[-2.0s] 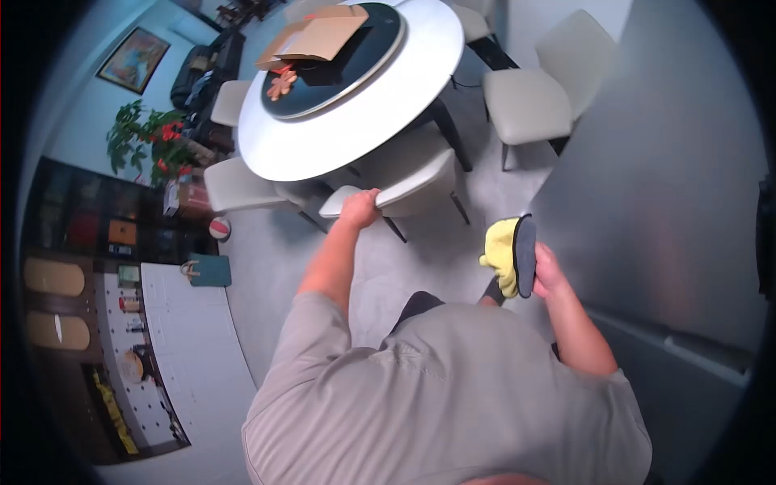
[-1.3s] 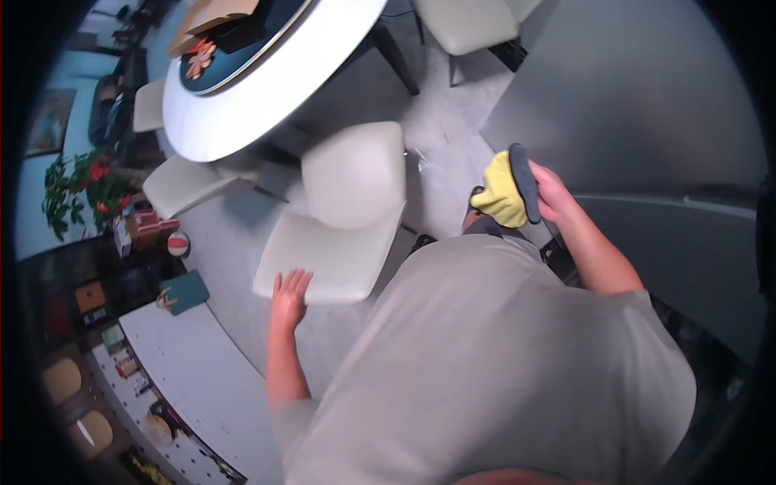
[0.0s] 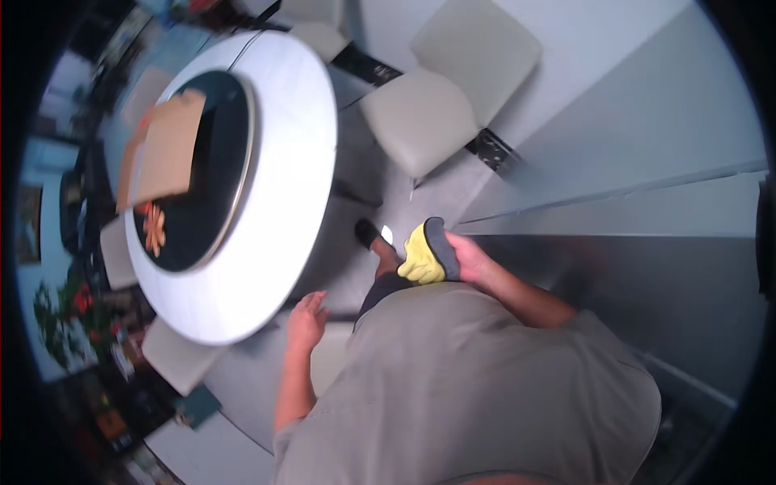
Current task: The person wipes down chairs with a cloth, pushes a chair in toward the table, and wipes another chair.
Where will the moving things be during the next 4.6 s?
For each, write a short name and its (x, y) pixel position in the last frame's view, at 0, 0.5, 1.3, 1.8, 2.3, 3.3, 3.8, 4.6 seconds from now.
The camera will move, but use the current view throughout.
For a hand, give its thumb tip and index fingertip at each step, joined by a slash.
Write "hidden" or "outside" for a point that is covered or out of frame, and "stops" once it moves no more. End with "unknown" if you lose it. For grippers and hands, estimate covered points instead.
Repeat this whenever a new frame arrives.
yellow and gray cleaning cloth: (428, 253) (433, 112) (512, 41) (503, 39) (453, 5) (493, 36) (511, 57) (519, 64)
left hand: (326, 314)/(324, 297) (298, 191)/(292, 162) (302, 124)/(290, 101) (312, 91)/(292, 85) unknown
right hand: (439, 226)/(417, 236) (474, 91)/(451, 87) (511, 35)/(531, 36) (505, 33)/(521, 39) outside (489, 24)/(509, 24) (510, 47)/(527, 51) (521, 54)/(538, 59)

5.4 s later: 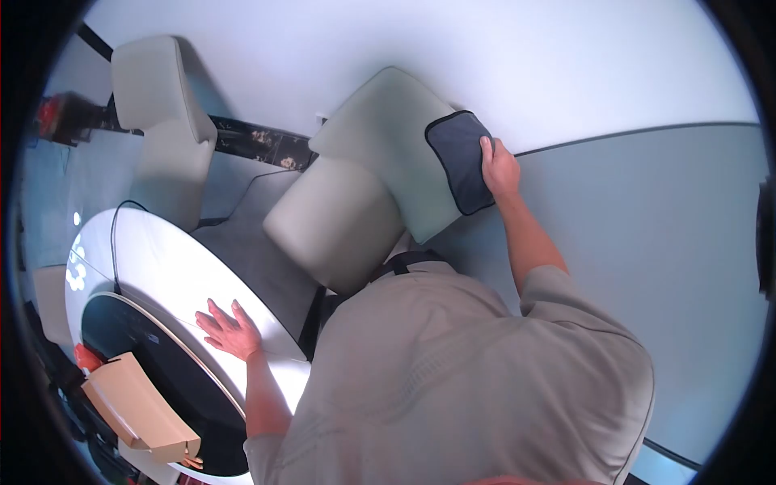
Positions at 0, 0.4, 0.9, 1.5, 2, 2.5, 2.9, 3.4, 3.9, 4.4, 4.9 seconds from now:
yellow and gray cleaning cloth: (461, 159) (451, 114) (449, 110) (446, 109) stops
right hand: (484, 138)/(491, 146) (464, 84)/(475, 85) (460, 80)/(473, 92) stops

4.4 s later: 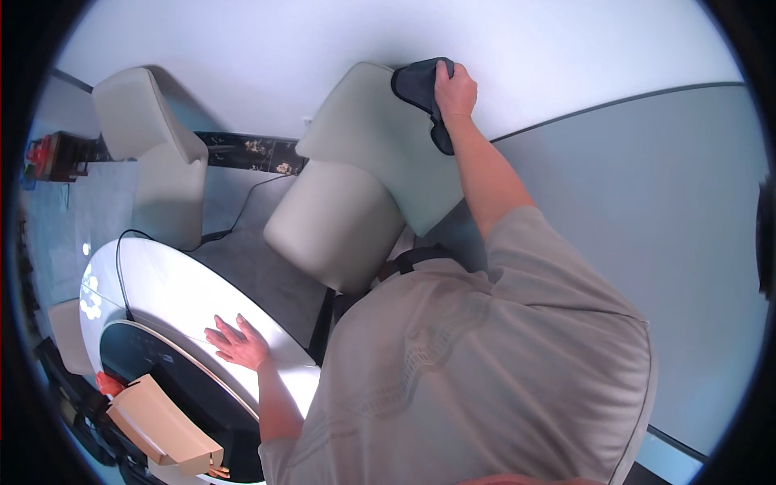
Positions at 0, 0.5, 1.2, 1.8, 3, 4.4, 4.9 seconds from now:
yellow and gray cleaning cloth: (423, 95) (422, 95) (439, 111) (380, 86) (429, 87) (389, 113) (350, 114)
right hand: (440, 62)/(448, 73) (440, 62)/(449, 74) (455, 124)/(463, 117) (398, 98)/(388, 70) (441, 75)/(452, 85) (379, 83)/(392, 71) (327, 86)/(341, 77)

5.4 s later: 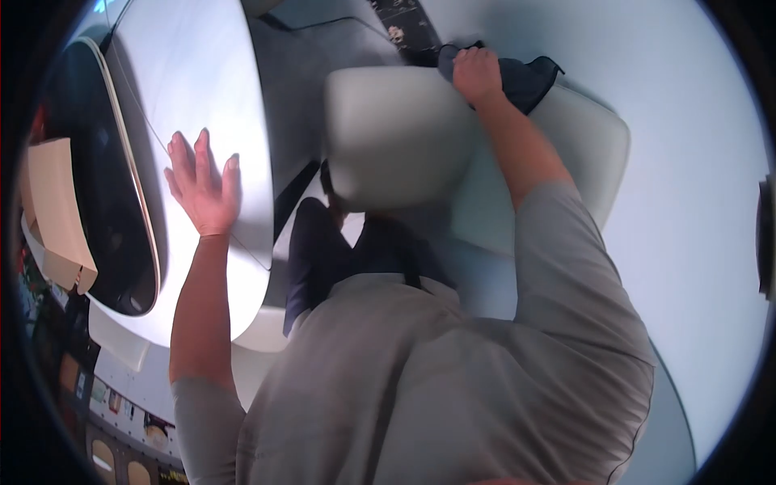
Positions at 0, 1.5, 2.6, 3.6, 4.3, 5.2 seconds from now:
yellow and gray cleaning cloth: (512, 80) (547, 119) (593, 141) (566, 129) (493, 93) (576, 138)
left hand: (233, 159)/(207, 130) outside outside outside outside outside
right hand: (458, 59)/(467, 60) (542, 113)/(571, 91) (608, 154)/(624, 119) (560, 125)/(591, 108) (469, 79)/(489, 66) (596, 143)/(612, 114)

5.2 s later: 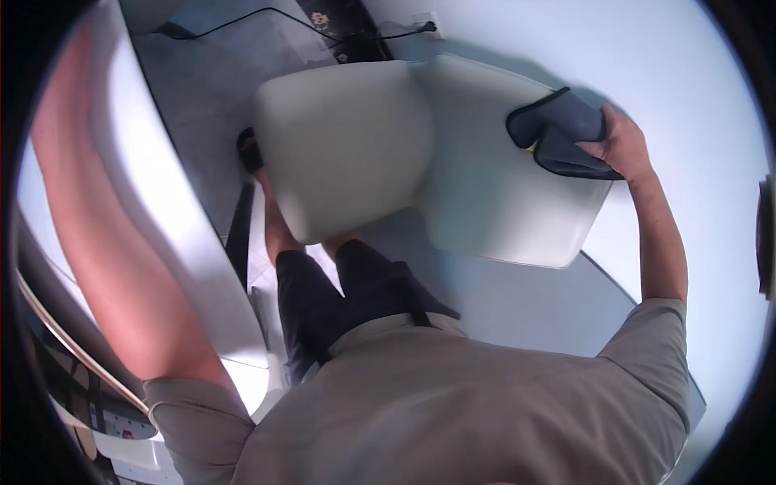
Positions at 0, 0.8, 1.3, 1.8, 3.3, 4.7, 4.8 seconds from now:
yellow and gray cleaning cloth: (563, 136) (502, 106) (452, 82) (436, 62) (552, 216) (547, 232) (546, 232)
right hand: (585, 142)/(601, 111) (496, 104)/(525, 82) (419, 62)/(427, 57) (430, 70)/(430, 61) (584, 212)/(599, 215) (559, 253)/(570, 245) unknown

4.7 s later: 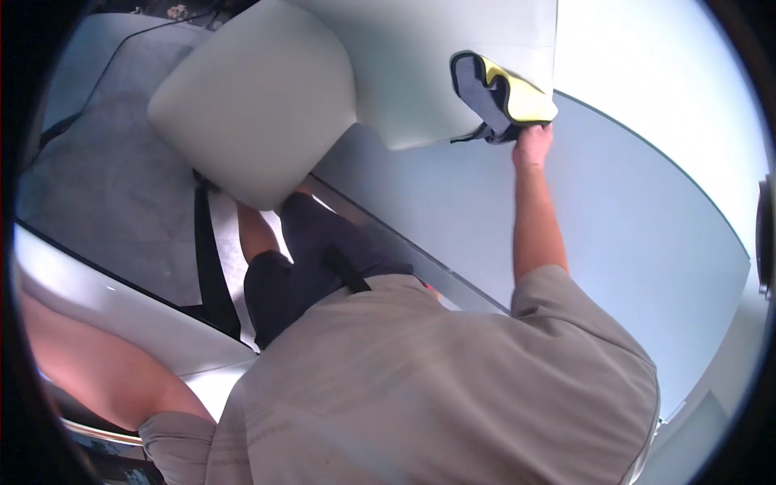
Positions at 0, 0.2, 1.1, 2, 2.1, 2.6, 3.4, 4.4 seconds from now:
yellow and gray cleaning cloth: (500, 97) (498, 97) (490, 100) (374, 141) (423, 127) (475, 112) (481, 97) (473, 95)

